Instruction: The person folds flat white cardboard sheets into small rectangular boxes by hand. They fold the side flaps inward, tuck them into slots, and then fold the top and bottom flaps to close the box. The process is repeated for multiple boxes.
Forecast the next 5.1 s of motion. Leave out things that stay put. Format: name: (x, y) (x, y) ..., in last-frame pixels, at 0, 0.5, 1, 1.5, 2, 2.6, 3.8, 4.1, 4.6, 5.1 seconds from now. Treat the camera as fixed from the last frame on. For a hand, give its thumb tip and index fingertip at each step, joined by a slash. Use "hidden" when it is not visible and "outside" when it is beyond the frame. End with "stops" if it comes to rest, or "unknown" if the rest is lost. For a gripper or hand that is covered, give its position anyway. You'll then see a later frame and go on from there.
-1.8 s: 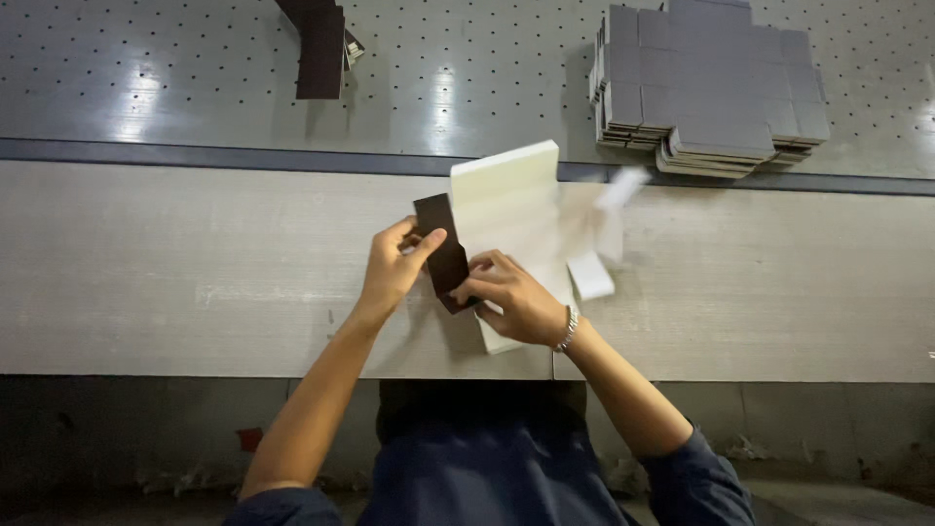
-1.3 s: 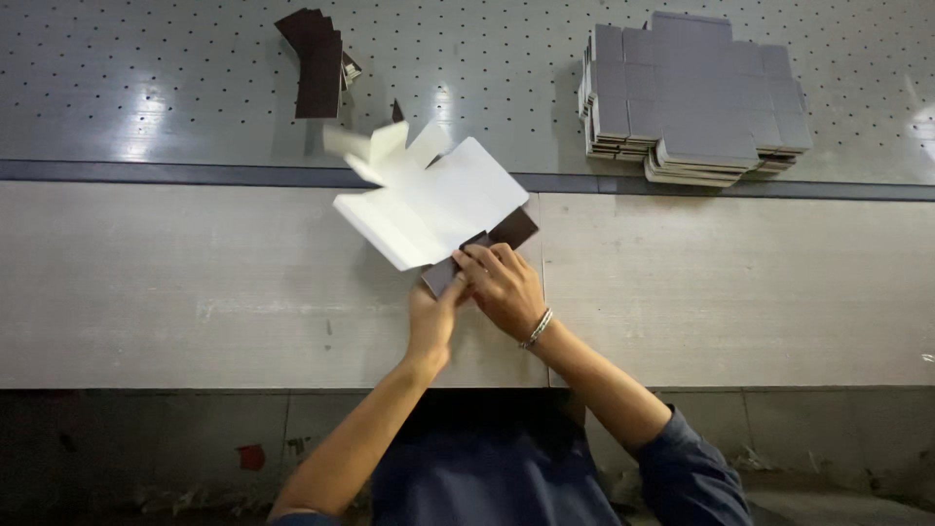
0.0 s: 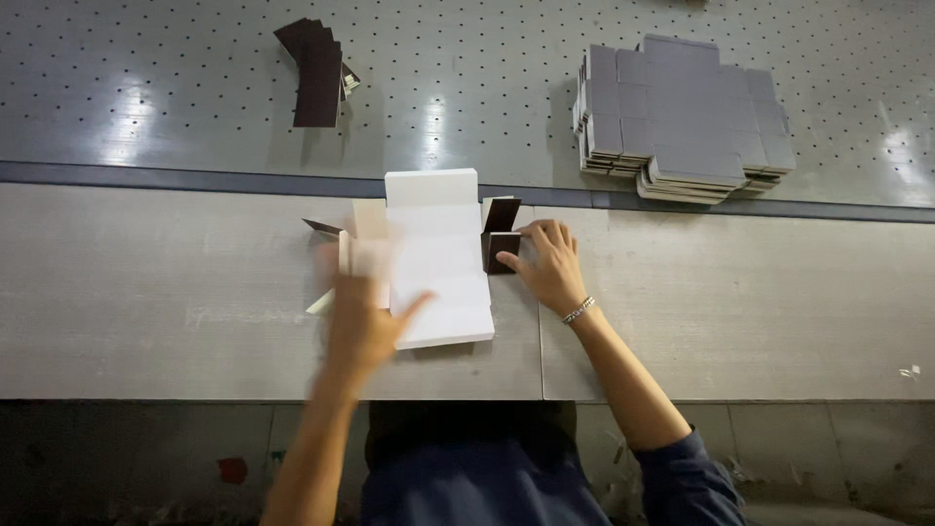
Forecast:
dark brown and white folding cardboard box: (437, 259) (460, 260) (471, 262) (471, 264) (471, 263) (472, 263) (473, 256) (474, 251) stops
left hand: (432, 292)/(388, 234) (390, 304)/(408, 293) (445, 282)/(442, 277) (449, 281)/(437, 281) (441, 282)/(453, 279) (438, 278)/(457, 274) (420, 303)/(454, 278) (444, 295)/(446, 292) (450, 278)/(451, 242) (450, 282)/(437, 274)
right hand: (500, 259)/(522, 238) (514, 269)/(518, 259) (493, 274)/(489, 270) (490, 276)/(492, 274) (495, 276)/(489, 275) (494, 277)/(486, 275) (535, 301)/(488, 277) (508, 291)/(490, 276) (508, 260)/(507, 245) (501, 296)/(503, 273)

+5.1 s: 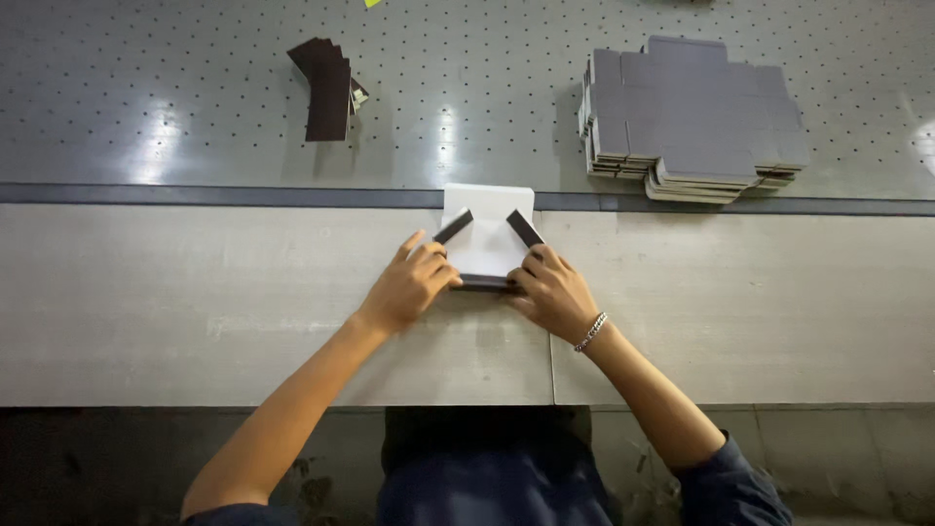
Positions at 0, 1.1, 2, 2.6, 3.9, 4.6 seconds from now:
left hand: (459, 289)/(447, 281) (465, 283)/(461, 292) (474, 289)/(470, 297) (460, 326)/(473, 303) (437, 291)/(449, 285) (484, 316)/(485, 307)
right hand: (511, 302)/(513, 279) (484, 314)/(505, 308) (490, 315)/(503, 303) (487, 310)/(494, 292) (512, 314)/(517, 294) (514, 308)/(505, 307)

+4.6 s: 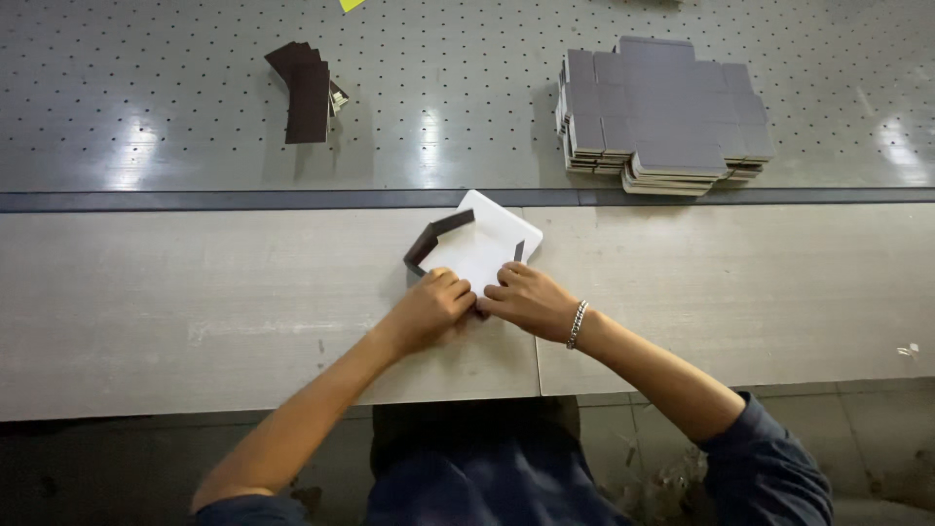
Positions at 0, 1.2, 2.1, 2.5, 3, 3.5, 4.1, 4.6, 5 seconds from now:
dark brown and white folding cardboard box: (470, 260) (478, 259) (477, 307) (479, 292) (480, 290) (480, 289) (479, 287) (480, 267) (476, 268)
left hand: (469, 313)/(469, 304) (495, 322)/(469, 301) (450, 312)/(436, 298) (453, 292)/(451, 289) (456, 289)/(445, 289) (454, 289)/(450, 283) (429, 313)/(460, 290) (455, 294)/(449, 291) (459, 286)/(454, 247)
right hand: (498, 304)/(489, 304) (508, 325)/(496, 308) (529, 313)/(510, 298) (496, 283)/(487, 279) (493, 280)/(499, 279) (493, 283)/(497, 283) (524, 362)/(491, 279) (512, 290)/(497, 284) (499, 269)/(503, 264)

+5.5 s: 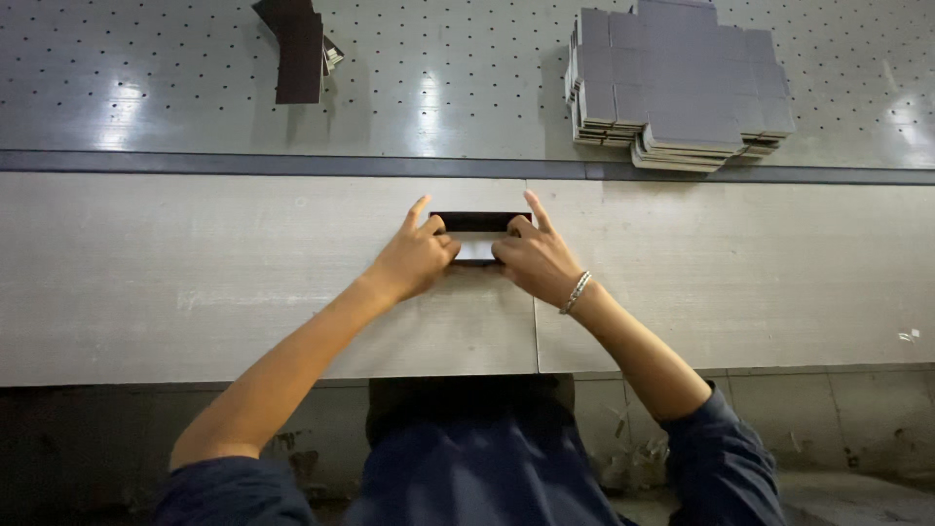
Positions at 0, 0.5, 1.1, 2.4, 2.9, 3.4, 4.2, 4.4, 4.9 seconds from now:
dark brown and white folding cardboard box: (479, 240) (476, 252) (475, 259) (459, 230) (453, 230) (455, 230) (447, 235) (418, 248) (405, 261)
left hand: (444, 257)/(446, 256) (442, 316)/(459, 277) (454, 339)/(450, 297) (448, 247)/(460, 249) (443, 244)/(457, 254) (443, 243)/(447, 253) (445, 260)/(441, 264) (408, 284)/(396, 254) (388, 297)/(371, 257)
right hand: (501, 262)/(503, 255) (467, 286)/(473, 280) (469, 295)/(478, 285) (494, 267)/(490, 267) (507, 269)/(491, 264) (505, 281)/(480, 265) (481, 275)/(468, 257) (455, 270)/(445, 261) (312, 121)/(285, 76)

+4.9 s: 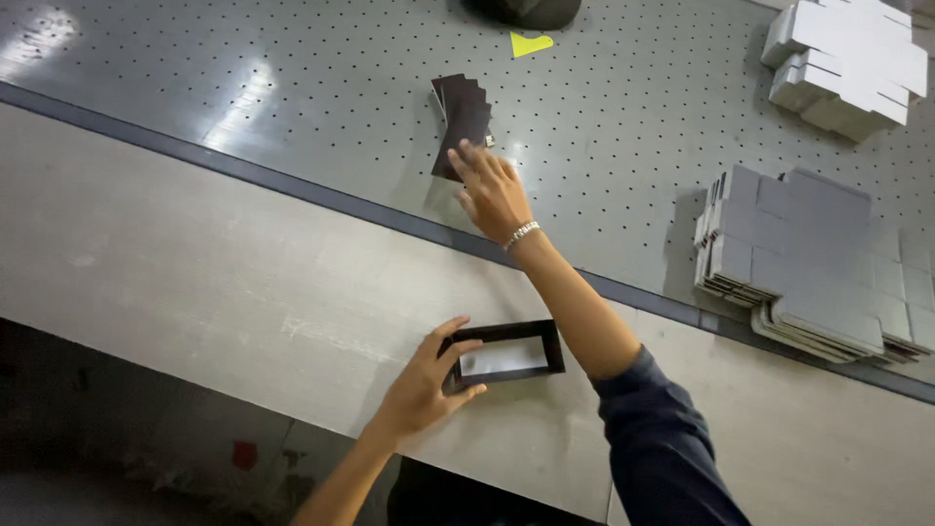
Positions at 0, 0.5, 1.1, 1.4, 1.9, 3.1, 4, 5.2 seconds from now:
dark brown and white folding cardboard box: (504, 354) (506, 351) (543, 386) (543, 386) (548, 387) (569, 386) (560, 372) (565, 380)
dark brown rectangular insert card: (460, 140) (463, 148) (548, 366) (549, 377) (590, 381) (571, 383) stops
left hand: (482, 388)/(481, 347) (485, 389)/(471, 328) (519, 401)/(505, 326) (506, 379)/(522, 369) (519, 417)/(520, 334) (541, 417)/(543, 349) (585, 406)/(595, 398) (524, 418)/(536, 344)
right hand: (456, 194)/(451, 153) (469, 164)/(458, 164) (588, 369)/(580, 359) (587, 398)/(584, 377) (633, 393)/(644, 360) (611, 393)/(620, 378) (609, 385)/(616, 377) (510, 449)/(521, 389)

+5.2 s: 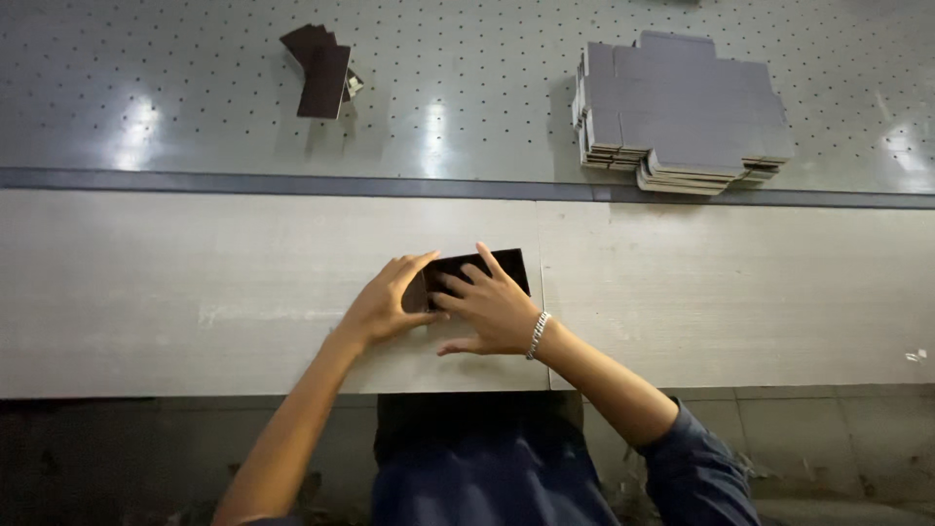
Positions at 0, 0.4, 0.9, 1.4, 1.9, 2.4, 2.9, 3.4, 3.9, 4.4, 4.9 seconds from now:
dark brown and white folding cardboard box: (478, 281) (409, 151) (482, 68) (488, 64) (496, 58) stops
dark brown rectangular insert card: (479, 282) (409, 152) (482, 78) (486, 70) (495, 65) stops
flat die-cut cardboard sheet, dark and white: (684, 101) (684, 101) (684, 101) (687, 97) (690, 100) (698, 107) (737, 117) (567, 230) (484, 256) stops
left hand: (446, 321)/(440, 255) (418, 210)/(386, 190) (512, 105)/(465, 80) (487, 106)/(474, 56) (498, 102)/(473, 50) (529, 123)/(500, 59) (561, 216)/(567, 158) (503, 272)/(549, 255) (448, 298)/(465, 279) (446, 288)/(459, 282) (465, 272)/(438, 223)
right hand: (440, 352)/(438, 299) (534, 248)/(539, 220) (606, 165)/(618, 132) (650, 156)/(647, 135) (680, 182)/(678, 150) (699, 177)/(690, 164) (754, 204)/(745, 179) (581, 309)/(616, 299) (543, 314)/(523, 283) (540, 305)/(526, 284) (520, 278)/(542, 236)

